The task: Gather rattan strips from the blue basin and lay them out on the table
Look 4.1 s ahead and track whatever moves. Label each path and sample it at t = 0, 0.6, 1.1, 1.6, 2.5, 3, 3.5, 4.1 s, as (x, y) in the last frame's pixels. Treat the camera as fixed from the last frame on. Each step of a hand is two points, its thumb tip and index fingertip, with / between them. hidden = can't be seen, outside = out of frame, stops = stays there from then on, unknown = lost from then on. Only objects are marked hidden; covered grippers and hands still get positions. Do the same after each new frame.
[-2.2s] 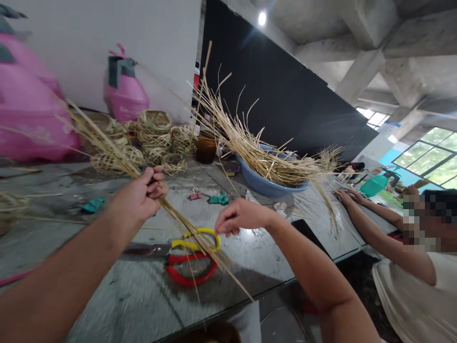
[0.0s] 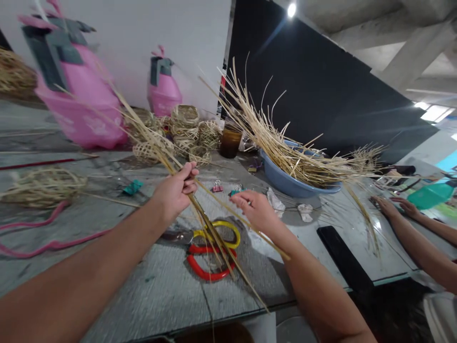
thin pale rattan strip: hidden hidden (233, 160) (301, 117) (252, 181) (281, 200) (277, 210) (277, 210)
right hand: (232, 199)/(230, 208) (218, 171)/(214, 171) (249, 176)/(246, 178) (315, 162)/(311, 163) (308, 194)/(302, 199) (315, 207)/(309, 215) (300, 176)/(293, 174) (307, 169)/(297, 166)

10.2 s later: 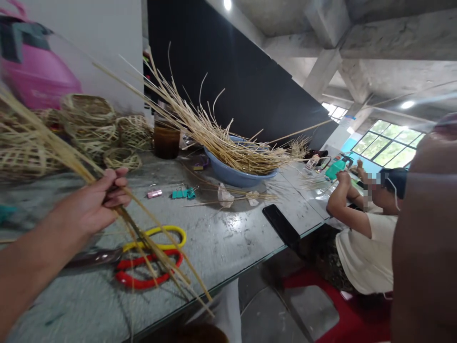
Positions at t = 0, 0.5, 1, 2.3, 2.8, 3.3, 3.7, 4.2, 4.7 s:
bundle of rattan strips: (107, 192) (111, 195) (112, 185) hidden hidden (101, 152) (150, 170) (82, 157) (122, 173)
long yellowish rattan strip: (139, 203) (141, 205) (147, 212) hidden hidden (140, 210) (175, 210) (147, 201) (178, 217)
thin rattan strip: hidden (305, 81) (207, 145) (276, 159) (263, 173) (246, 194) stops
left hand: (115, 182)/(125, 175) (121, 178)/(127, 175) (120, 161)/(140, 158) unknown

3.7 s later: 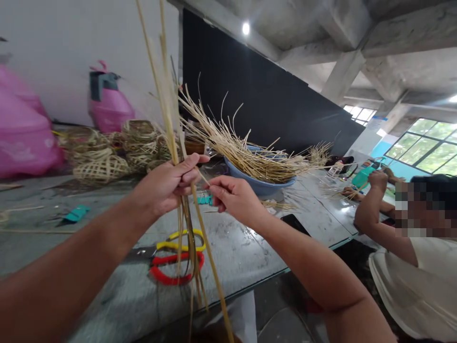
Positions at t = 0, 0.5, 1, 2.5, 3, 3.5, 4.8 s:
bundle of rattan strips: (180, 179) (134, 169) (160, 181) hidden (128, 187) (134, 190) (128, 191)
long yellowish rattan strip: (199, 214) (177, 206) (201, 221) hidden hidden hidden hidden
curved rattan strip: hidden hidden hidden (279, 90) (265, 143) hidden hidden
left hand: (199, 157)/(206, 160) (148, 149)/(154, 149) (182, 160)/(183, 163) unknown
right hand: (201, 190)/(200, 193) (244, 241)/(241, 245) (190, 206)/(187, 201) (301, 111)/(294, 114) (267, 150)/(264, 146) (268, 158)/(265, 161) (311, 104)/(307, 112)

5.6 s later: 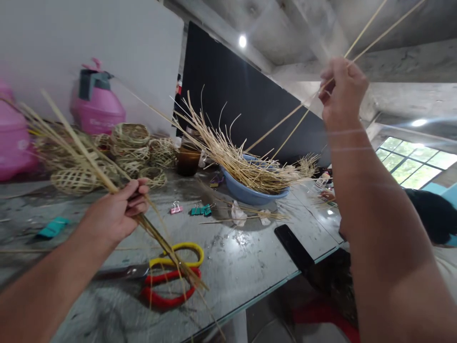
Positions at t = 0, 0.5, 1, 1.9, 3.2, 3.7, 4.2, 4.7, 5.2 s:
bundle of rattan strips: (127, 205) (122, 201) (60, 108) hidden (201, 142) (147, 144) (138, 167) (178, 171) (209, 180)
pair of long rattan strips: (330, 82) (313, 71) (290, 55) (249, 85) (256, 102) (263, 143) (269, 179) (275, 210) (254, 214)
left hand: (142, 188)/(146, 183) (136, 179)/(142, 177) (74, 67)/(98, 89) unknown

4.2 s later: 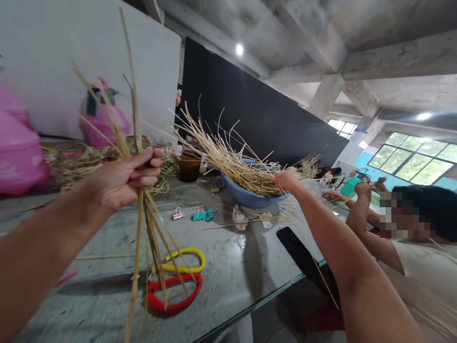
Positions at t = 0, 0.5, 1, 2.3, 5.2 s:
bundle of rattan strips: (139, 176) (177, 178) (208, 185) (206, 185) hidden
pair of long rattan strips: (267, 181) (275, 212) (254, 217) (248, 220) (270, 223)
left hand: (153, 156)/(158, 153) (189, 162)/(194, 160) (221, 173)/(223, 172) (231, 170)/(223, 174) unknown

